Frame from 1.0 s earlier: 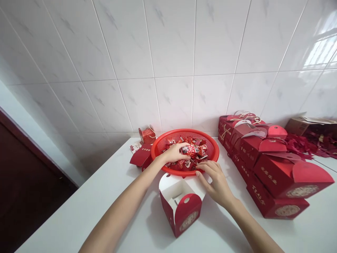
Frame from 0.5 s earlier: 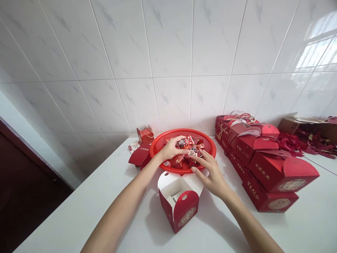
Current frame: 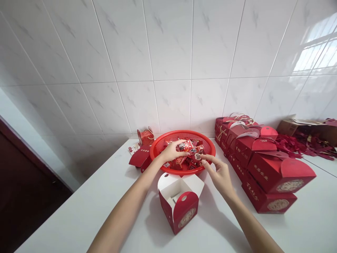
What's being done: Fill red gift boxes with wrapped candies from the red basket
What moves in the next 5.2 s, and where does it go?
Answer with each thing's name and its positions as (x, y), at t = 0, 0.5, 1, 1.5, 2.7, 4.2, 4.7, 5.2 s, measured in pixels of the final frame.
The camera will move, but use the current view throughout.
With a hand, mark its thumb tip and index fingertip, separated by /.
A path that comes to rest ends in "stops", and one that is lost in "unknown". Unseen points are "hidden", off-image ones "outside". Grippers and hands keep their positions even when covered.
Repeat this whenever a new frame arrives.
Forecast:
red gift box: (179, 202) (179, 202) (179, 202) (179, 202) (178, 207) (181, 213) stops
handful of red wrapped candies: (185, 146) (182, 145) (182, 144) (178, 141) hidden hidden hidden hidden
left hand: (191, 154)/(188, 142) (188, 152)/(186, 139) (187, 148)/(187, 145) (183, 141)/(184, 143) (170, 184)/(174, 178) unknown
right hand: (202, 160)/(199, 157) (203, 161)/(200, 157) (202, 163)/(199, 158) (202, 164)/(199, 159) (187, 194)/(189, 204) unknown

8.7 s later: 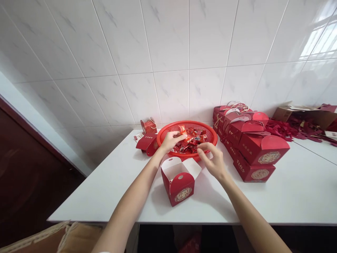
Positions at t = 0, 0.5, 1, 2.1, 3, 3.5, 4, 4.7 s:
red gift box: (179, 182) (180, 204) (185, 189) (182, 180) (178, 183) (178, 181) (177, 181) (180, 185)
left hand: (189, 135)/(186, 137) (189, 139)/(186, 139) (188, 139)/(185, 140) (182, 168)/(184, 158) (172, 169)/(177, 165) (170, 168)/(175, 165) (174, 175)/(175, 164) (172, 173)/(171, 162)
right hand: (198, 150)/(197, 151) (193, 188)/(188, 183) (204, 185)/(198, 184) (195, 178)/(195, 171) (188, 187)/(185, 182) (180, 189)/(183, 171) (182, 200)/(180, 180) (190, 185)/(189, 173)

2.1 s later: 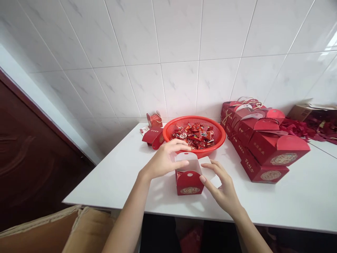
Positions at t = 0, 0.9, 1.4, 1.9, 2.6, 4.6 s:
red gift box: (189, 176) (185, 177) (185, 175) (184, 175) (186, 180) (301, 161)
left hand: (189, 163)/(191, 153) (179, 163)/(183, 160) (176, 162)/(182, 160) (180, 170)/(181, 158) (178, 168)/(177, 157) (212, 199)/(215, 204)
right hand: (202, 175)/(202, 167) (195, 183)/(191, 177) (186, 184)/(189, 166) (188, 195)/(186, 175) (197, 181)/(196, 169) (290, 152)/(303, 148)

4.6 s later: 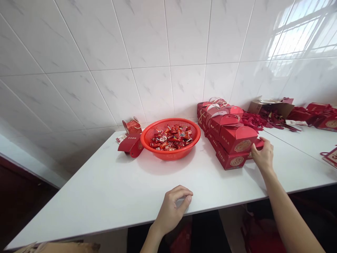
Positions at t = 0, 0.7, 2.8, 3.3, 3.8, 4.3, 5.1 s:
red gift box: (130, 145) (130, 145) (132, 136) (144, 179) (176, 180) (164, 177) (168, 179)
left hand: (191, 195)/(194, 199) (191, 196)/(195, 200) (123, 139)/(123, 137) (143, 158)/(145, 158) (181, 186)/(185, 184) (164, 183)/(171, 185) (166, 173)/(171, 174)
right hand: (249, 140)/(257, 136) (236, 164)/(233, 160) (208, 180)/(207, 179) (205, 176)/(203, 174) (187, 172)/(180, 169) (176, 177)/(172, 166) (176, 182)/(180, 165)

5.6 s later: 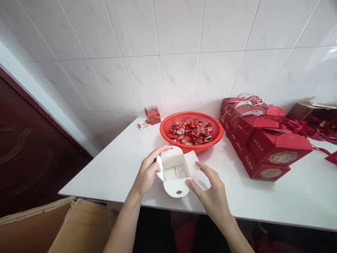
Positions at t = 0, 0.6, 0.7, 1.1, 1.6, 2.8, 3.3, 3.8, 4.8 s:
red gift box: (176, 171) (184, 170) (186, 169) (182, 174) stops
handful of red wrapped candies: hidden hidden hidden hidden hidden (192, 130) (196, 131) (200, 127) (198, 125)
left hand: (159, 167)/(169, 149) (171, 163)/(173, 154) (174, 162)/(176, 153) (170, 135)/(174, 134) (186, 152)/(191, 145) (195, 137)/(199, 125) (199, 134)/(201, 131) (195, 129)/(198, 127) (194, 126)/(197, 119)
right hand: (189, 179)/(195, 163) (200, 168)/(201, 159) (203, 166)/(204, 157) (218, 153)/(216, 151) (208, 137)/(207, 136) (196, 134)/(194, 132) (198, 133)/(196, 129) (203, 127)/(204, 122) (199, 128)/(202, 125)

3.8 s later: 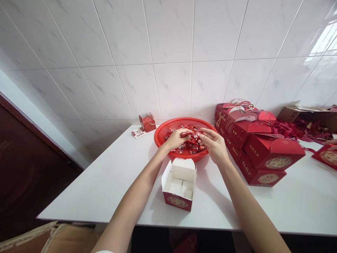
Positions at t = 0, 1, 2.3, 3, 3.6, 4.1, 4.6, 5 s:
left hand: (192, 137)/(194, 135) (190, 134)/(192, 126) (192, 139)/(190, 129) (192, 135)/(189, 140) (193, 133)/(192, 137) (175, 144)/(173, 143) (174, 152)/(175, 148) (174, 152)/(176, 146)
right hand: (199, 135)/(200, 130) (195, 136)/(198, 133) (198, 133)/(201, 128) (192, 138)/(195, 130) (196, 134)/(200, 128) (200, 133)/(202, 129) stops

